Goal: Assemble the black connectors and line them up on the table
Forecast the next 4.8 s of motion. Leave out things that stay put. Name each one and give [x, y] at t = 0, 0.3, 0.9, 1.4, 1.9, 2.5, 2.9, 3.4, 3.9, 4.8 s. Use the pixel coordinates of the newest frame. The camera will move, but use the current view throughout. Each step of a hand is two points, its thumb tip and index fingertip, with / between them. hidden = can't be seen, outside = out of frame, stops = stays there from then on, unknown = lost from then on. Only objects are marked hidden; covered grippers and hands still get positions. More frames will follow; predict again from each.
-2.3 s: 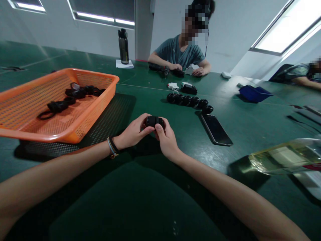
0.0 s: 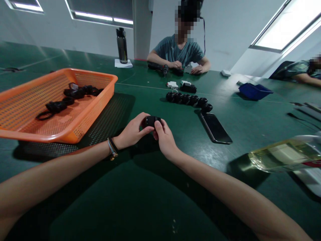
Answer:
right hand: [155, 120]/[151, 123] [155, 120]/[151, 123] [150, 126]/[152, 119] [151, 125]/[151, 119] [152, 126]/[152, 119] [152, 124]/[152, 119] [152, 123]/[152, 120] [154, 121]/[153, 120] [154, 125]/[153, 118] [153, 124]/[152, 119]

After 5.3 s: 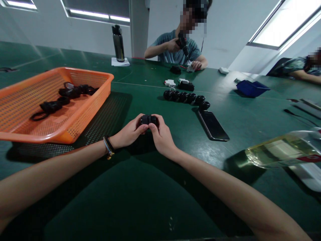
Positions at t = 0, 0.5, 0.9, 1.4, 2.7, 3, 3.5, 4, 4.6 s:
left hand: [150, 125]/[148, 124] [151, 126]/[149, 122] [152, 131]/[148, 122] [149, 123]/[148, 118] [153, 130]/[148, 121] [149, 121]/[147, 124] [152, 124]/[150, 125] [153, 129]/[148, 123] [148, 123]/[143, 119]

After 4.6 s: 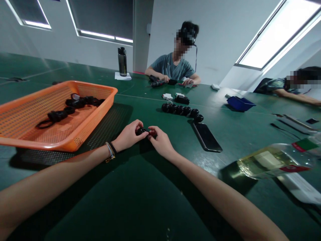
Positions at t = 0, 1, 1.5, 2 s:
black round connector half: [141, 131] [144, 138] stops
black round connector half: [151, 133] hidden hidden [185, 116]
left hand: [147, 133]/[143, 130] [147, 141]/[146, 142] stops
right hand: [149, 135]/[147, 129] [169, 122]/[164, 120] [172, 125]/[170, 117] [173, 124]/[177, 116]

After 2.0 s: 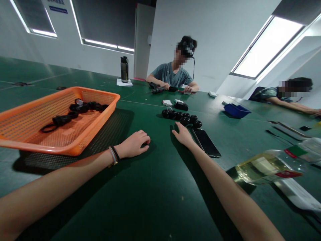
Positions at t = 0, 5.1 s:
left hand: [148, 147]/[148, 146] [145, 129]/[145, 124]

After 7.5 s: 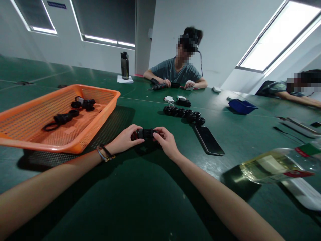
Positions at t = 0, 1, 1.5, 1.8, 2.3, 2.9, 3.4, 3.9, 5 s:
right hand: [153, 134]/[153, 132] [152, 135]/[152, 133] [151, 134]/[151, 134] [151, 135]/[151, 135] [150, 139]/[148, 133] [150, 141]/[148, 133] stops

